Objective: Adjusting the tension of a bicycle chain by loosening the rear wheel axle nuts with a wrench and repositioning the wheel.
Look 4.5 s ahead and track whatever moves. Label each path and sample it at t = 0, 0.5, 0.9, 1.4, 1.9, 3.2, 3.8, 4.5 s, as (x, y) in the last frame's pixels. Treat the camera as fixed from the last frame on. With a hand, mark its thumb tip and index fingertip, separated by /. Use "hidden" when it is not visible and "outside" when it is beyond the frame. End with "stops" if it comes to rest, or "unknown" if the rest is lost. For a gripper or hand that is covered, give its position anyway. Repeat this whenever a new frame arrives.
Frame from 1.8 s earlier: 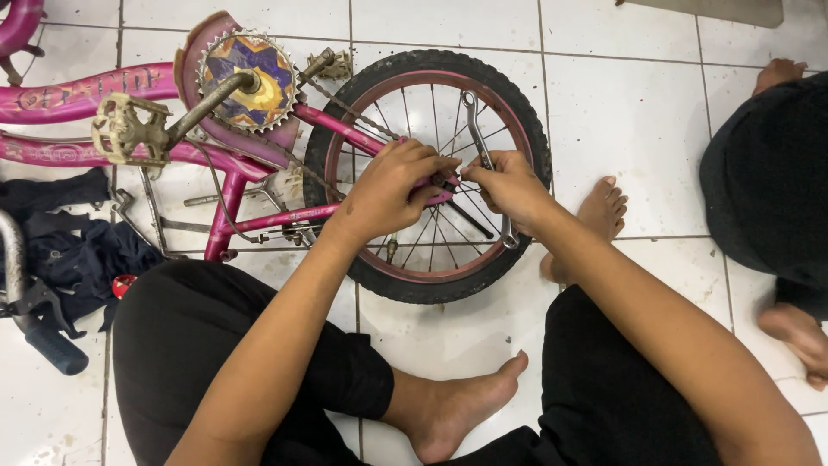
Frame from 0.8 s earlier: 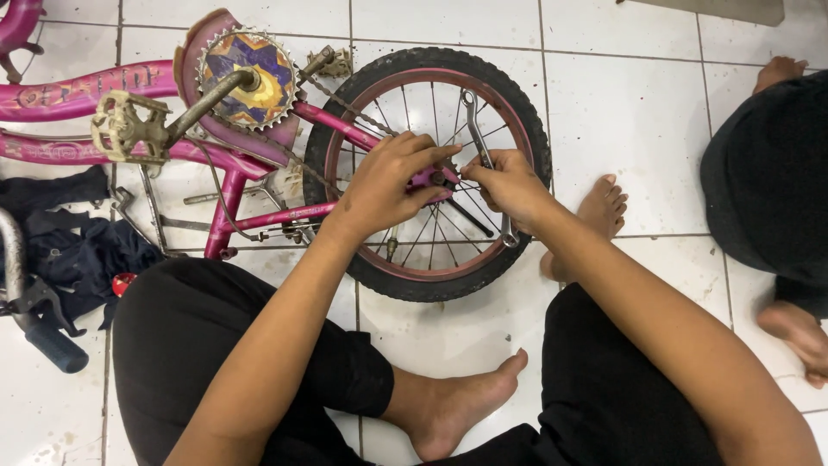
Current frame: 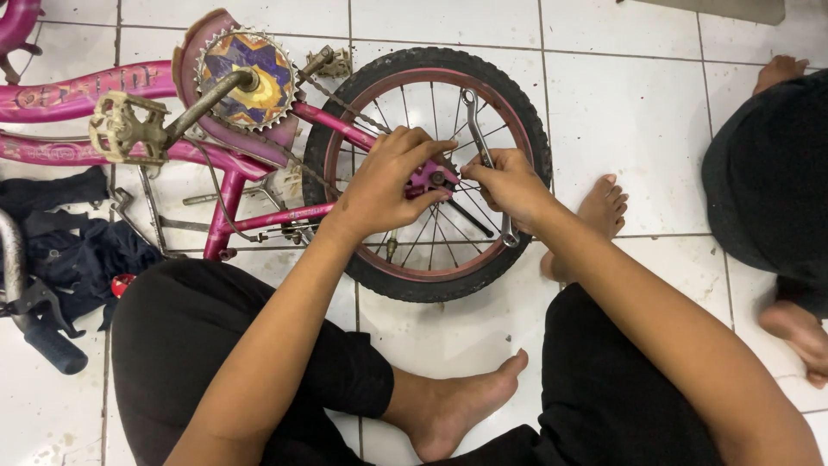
silver ring wrench: (489, 166) (491, 166) (490, 165) (489, 166) (485, 166) (470, 163) stops
left hand: (444, 195)/(454, 149) (443, 199)/(457, 153) (442, 197)/(456, 154) (446, 197)/(458, 149) (435, 190)/(455, 159) (432, 191)/(455, 166) (447, 198)/(454, 163) (452, 196)/(455, 174)
right hand: (468, 172)/(467, 177) (468, 171)/(467, 177) (468, 170)/(466, 176) (468, 171)/(466, 177) (468, 172)/(464, 175) (474, 178)/(473, 160) stops

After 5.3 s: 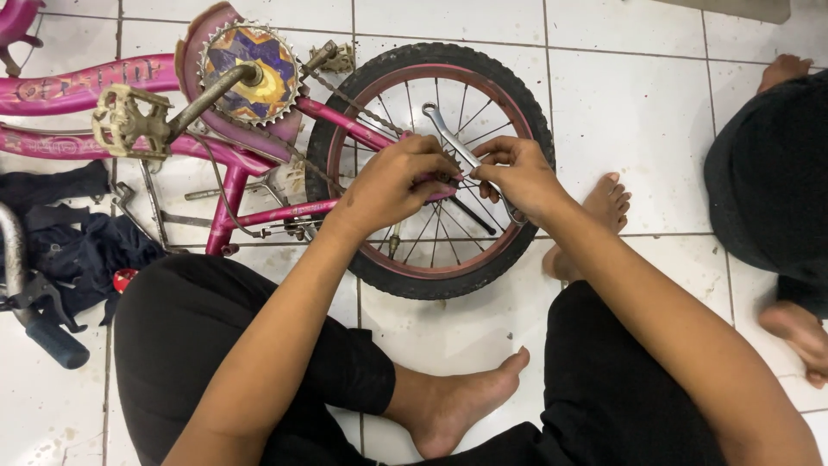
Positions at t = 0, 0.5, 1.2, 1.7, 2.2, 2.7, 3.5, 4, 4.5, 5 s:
silver ring wrench: (475, 162) (474, 162) (507, 196) (447, 249) hidden hidden (419, 220) (418, 239) (506, 194) (466, 171)
left hand: (444, 189)/(454, 177) (452, 190)/(454, 178) (398, 173)/(380, 177) (378, 204)/(368, 190) (372, 207)/(366, 191) (374, 206)/(366, 193) (375, 206)/(365, 195) (376, 210)/(367, 193) (470, 216)/(448, 202) (438, 195)/(415, 193)
right hand: (480, 175)/(475, 158) (480, 178)/(473, 159) (541, 233)/(530, 202) (457, 261)/(459, 248) (440, 220)/(436, 210) (428, 222)/(423, 218) (423, 232)/(424, 232) (433, 257)/(430, 253) (539, 188)/(533, 183) (467, 252)/(459, 215)

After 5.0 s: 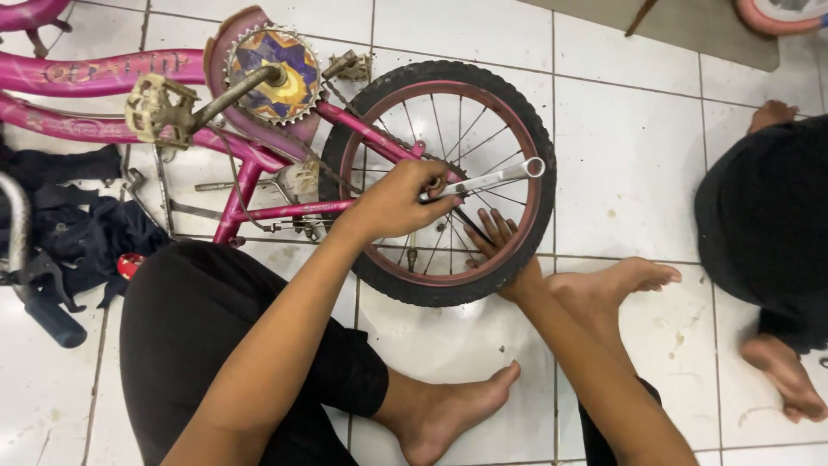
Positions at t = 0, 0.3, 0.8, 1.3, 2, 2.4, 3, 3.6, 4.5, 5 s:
silver ring wrench: (484, 181) (481, 176) (483, 182) (482, 184) (469, 189) (449, 191) (173, 258) outside outside outside
black kickstand: (471, 225) (462, 211) (455, 218) (465, 229) (516, 224) (603, 211) (53, 278) outside outside outside
left hand: (455, 202)/(434, 198) (447, 198)/(431, 194) (448, 199)/(434, 193) (446, 200)/(434, 195) (441, 204)/(425, 200) (419, 205)/(401, 202) (154, 293)/(126, 310) outside/(17, 460) outside outside
right hand: (471, 262)/(466, 225) (427, 238)/(426, 216) (433, 232)/(439, 213) (456, 236)/(461, 236) (527, 266)/(531, 259) (595, 244)/(607, 235) (232, 285)/(238, 261) (40, 433)/(48, 415) outside outside

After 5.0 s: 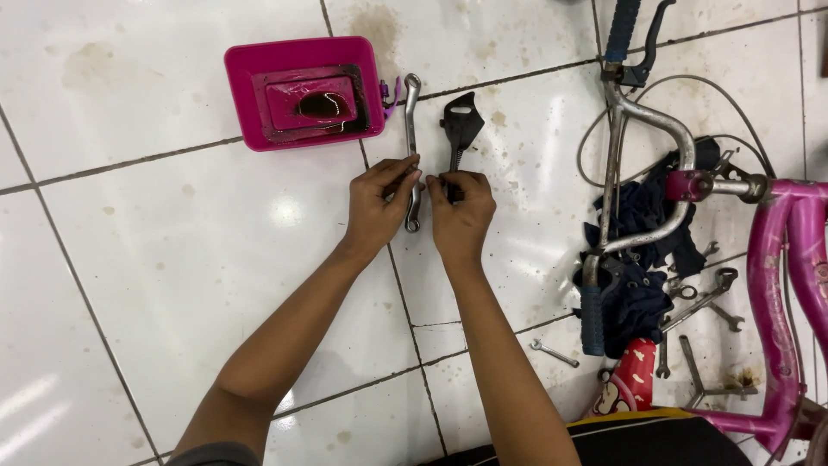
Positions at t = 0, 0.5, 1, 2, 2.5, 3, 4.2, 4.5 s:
silver ring wrench: (413, 151) (423, 164) (438, 163) (612, 328) outside outside outside outside
black kickstand: (457, 145) (458, 148) (452, 165) (452, 165) hidden hidden hidden hidden
left hand: (418, 171)/(420, 155) (419, 169)/(421, 152) (414, 174)/(412, 136) (550, 264)/(565, 240) outside outside outside outside
right hand: (431, 177)/(439, 177) (439, 180)/(443, 166) (440, 199)/(434, 197) (615, 368)/(600, 356) outside outside outside outside

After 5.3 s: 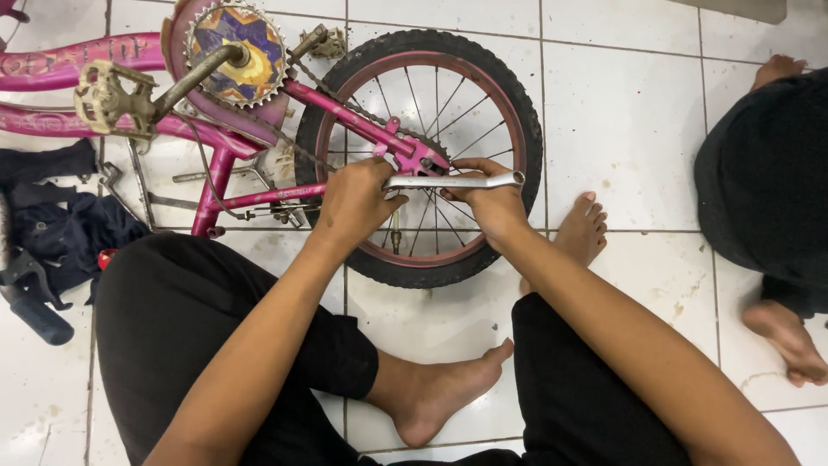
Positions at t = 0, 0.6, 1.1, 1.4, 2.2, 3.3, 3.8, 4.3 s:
left hand: (399, 200)/(389, 190) (404, 198)/(391, 194) (400, 199)/(387, 192) (399, 199)/(386, 195) (406, 201)/(384, 197) (413, 201)/(398, 191) (406, 202)/(390, 198) (387, 182)/(380, 195)

